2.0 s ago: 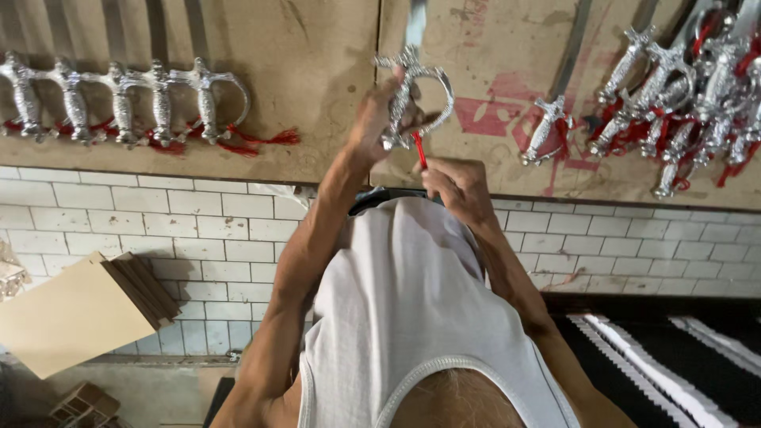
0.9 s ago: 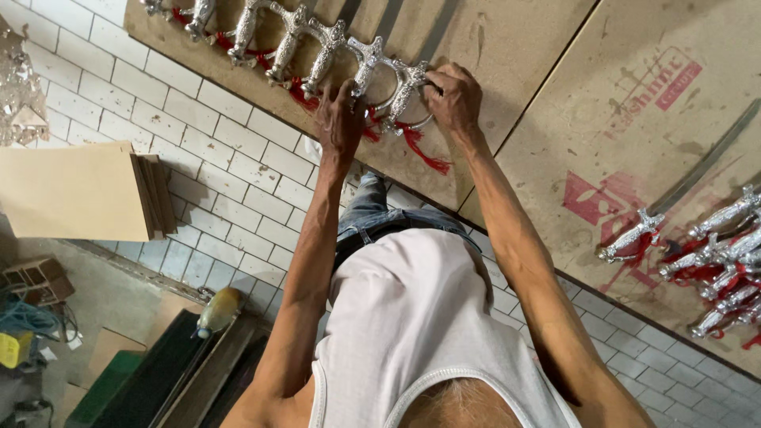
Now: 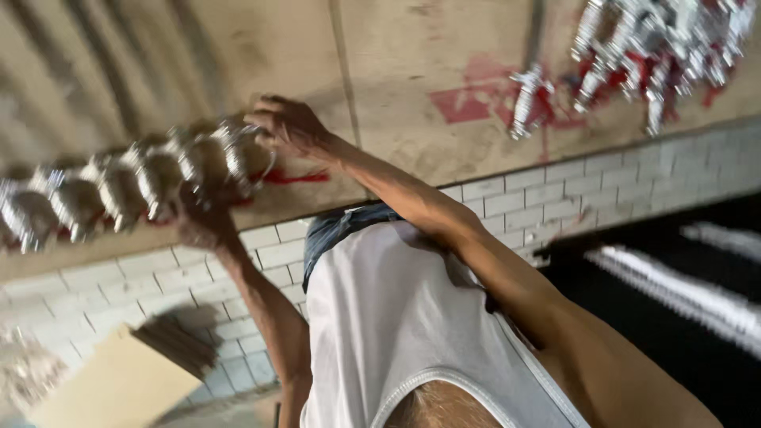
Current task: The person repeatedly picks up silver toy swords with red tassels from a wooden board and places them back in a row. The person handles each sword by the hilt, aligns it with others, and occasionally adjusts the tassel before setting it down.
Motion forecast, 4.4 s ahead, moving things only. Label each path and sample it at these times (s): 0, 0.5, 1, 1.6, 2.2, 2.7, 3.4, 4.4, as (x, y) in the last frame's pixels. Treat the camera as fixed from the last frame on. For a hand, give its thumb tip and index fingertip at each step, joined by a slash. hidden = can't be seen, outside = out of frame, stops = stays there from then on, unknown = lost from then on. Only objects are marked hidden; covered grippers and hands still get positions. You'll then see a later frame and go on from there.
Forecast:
silver toy sword with red tassel: (530, 78) (528, 74) (375, 101) (302, 99) (192, 136) (184, 144) (172, 126) (283, 104)
left hand: (209, 169)/(184, 171) (282, 147)/(279, 139) (385, 99)/(365, 70) (305, 111)/(290, 75) (202, 149)/(167, 122) (232, 162)/(187, 139) (207, 146)/(182, 120) (226, 147)/(206, 140)
right hand: (242, 136)/(229, 108) (507, 89)/(529, 88) (397, 136)/(391, 124) (372, 114)/(341, 104) (299, 176)/(279, 171) (273, 161)/(264, 161) (303, 145)/(297, 148) (316, 125)/(308, 92)

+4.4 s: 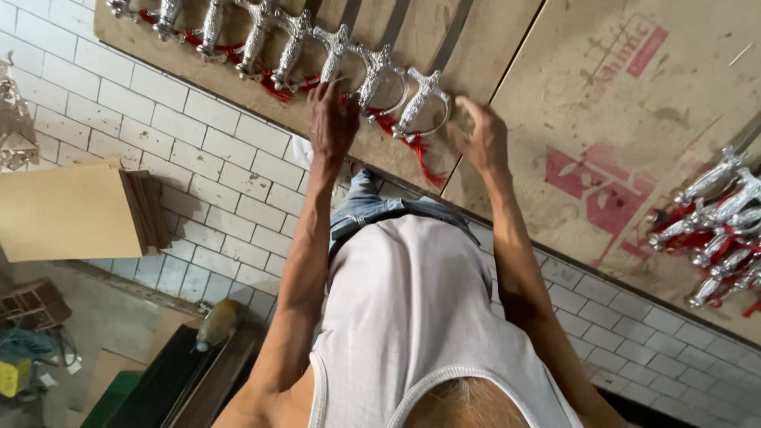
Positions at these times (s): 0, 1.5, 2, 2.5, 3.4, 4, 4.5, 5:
silver toy sword with red tassel: (429, 83) (420, 97) (421, 98) (422, 97) (419, 99) stops
silver toy sword with red tassel: (734, 163) (734, 163) (734, 163) (734, 163) hidden hidden (744, 203) (582, 161)
left hand: (365, 82)/(356, 66) (340, 84)/(326, 60) (343, 84)/(328, 61) (328, 59)/(305, 17) (352, 77)/(334, 60) (354, 105)/(346, 84) (492, 162)/(496, 155) (570, 178)/(564, 172)
right hand: (441, 117)/(454, 89) (425, 94)/(427, 79) (425, 98)/(427, 79) (426, 100)/(426, 80) (424, 100)/(423, 82) (483, 132)/(503, 110) (719, 186)/(743, 205) (563, 195)/(571, 181)

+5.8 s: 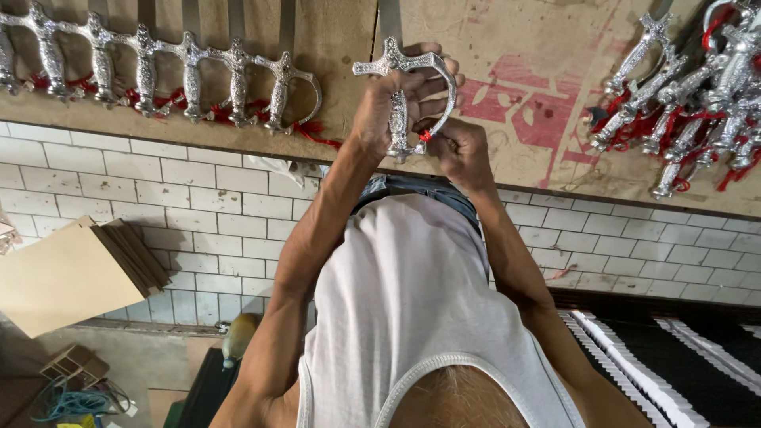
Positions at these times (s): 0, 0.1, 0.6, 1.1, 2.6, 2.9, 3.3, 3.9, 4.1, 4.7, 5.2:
silver toy sword with red tassel: (394, 62) (384, 59) (352, 77) (329, 73) (323, 75) stops
silver toy sword with red tassel: (654, 29) (654, 29) (654, 29) (654, 29) (648, 47) (533, 44) (442, 102) (480, 103) (484, 99) (486, 103) (482, 109)
left hand: (411, 73)/(433, 48) (405, 70)/(433, 45) (351, 75)/(334, 91) (300, 101)/(279, 78) (328, 140)/(315, 105) (429, 93)/(426, 72) (428, 123)/(433, 98) (460, 133)/(463, 95) (469, 132)/(472, 87) (471, 133)/(477, 90) (469, 139)/(466, 94)
right hand: (432, 135)/(421, 134) (435, 146)/(428, 146) (402, 119)/(406, 96) (343, 69)/(343, 60) (610, 57)/(631, 52) (487, 80)/(494, 77) (501, 44)/(484, 40) (583, 28)/(542, 58) (609, 31)/(560, 59) outside/(552, 14) (616, 35)/(561, 68)

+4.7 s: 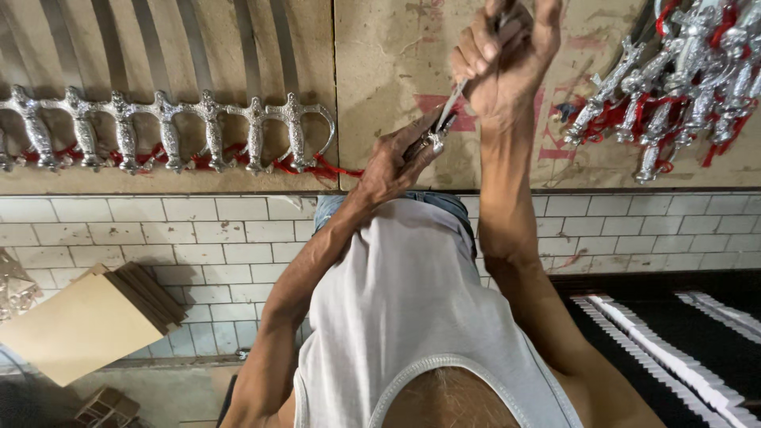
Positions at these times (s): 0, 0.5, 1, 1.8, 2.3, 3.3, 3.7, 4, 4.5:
silver toy sword with red tassel: (442, 124) (440, 130) (441, 131) (437, 125) (548, 34) stops
silver toy sword with red tassel: hidden hidden hidden hidden (624, 82) (407, 101) (358, 75) (370, 85) (356, 112)
left hand: (440, 148)/(440, 106) (438, 154)/(429, 112) (434, 154)/(414, 96) (426, 147)/(420, 151) (397, 146)/(395, 126) (413, 118)/(412, 111) (363, 90)/(386, 90) (375, 85)/(399, 85) (351, 120)/(345, 126)
right hand: (549, 1)/(495, 29) (561, 40)/(513, 78) (592, 80)/(520, 96) (437, 127)/(442, 100) (605, 80)/(635, 60) (399, 165)/(409, 131) (406, 149)/(389, 137) (416, 149)/(394, 142) (413, 160)/(410, 141)

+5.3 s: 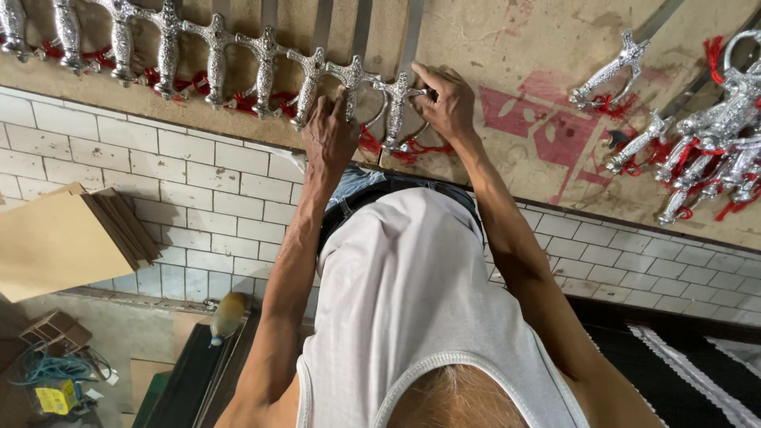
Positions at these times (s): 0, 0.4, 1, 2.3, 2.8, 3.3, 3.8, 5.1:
silver toy sword with red tassel: (658, 126) (658, 126) (658, 126) (652, 121) (526, 99) (506, 64) (493, 83) (439, 96)
left hand: (351, 117)/(341, 79) (349, 119)/(338, 83) (365, 119)/(358, 98) (485, 155)/(488, 132) (502, 126)/(496, 126) (498, 92)/(519, 82) (477, 100)/(493, 101) (397, 107)/(382, 91)
right hand: (421, 94)/(413, 60) (407, 90)/(404, 59) (404, 88)/(402, 75) (587, 146)/(587, 144) (560, 170)/(564, 154) (488, 156)/(478, 154) (479, 188)/(470, 187) (446, 110)/(453, 89)

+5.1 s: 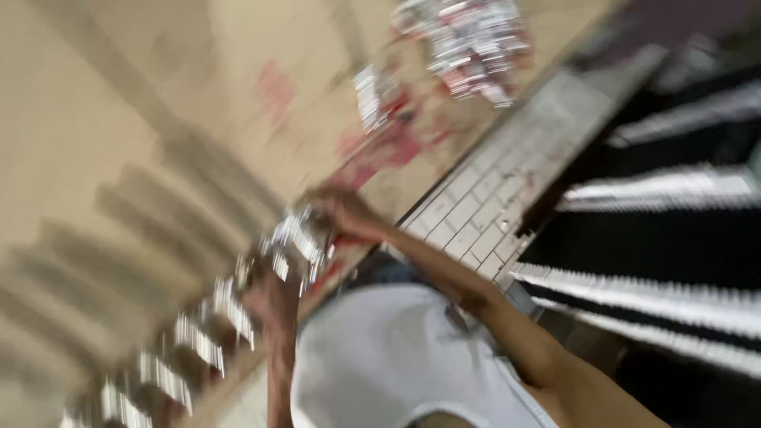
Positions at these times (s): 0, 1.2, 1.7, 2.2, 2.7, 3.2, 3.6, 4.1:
silver toy sword with red tassel: hidden hidden hidden (412, 35) (383, 94) (309, 153) (287, 162) (299, 168)
left hand: (286, 253)/(268, 257) (308, 241)/(297, 218) (301, 244)/(288, 234) (362, 210)/(348, 199) (374, 155)/(355, 144) (334, 165)/(330, 146) (324, 165)/(309, 149) (328, 178)/(321, 156)
right hand: (315, 216)/(303, 203) (334, 188)/(326, 184) (261, 301)/(252, 270) (398, 86)/(401, 44) (390, 133)/(403, 118) (382, 135)/(352, 122) (364, 175)/(348, 173) (363, 187)/(364, 192)

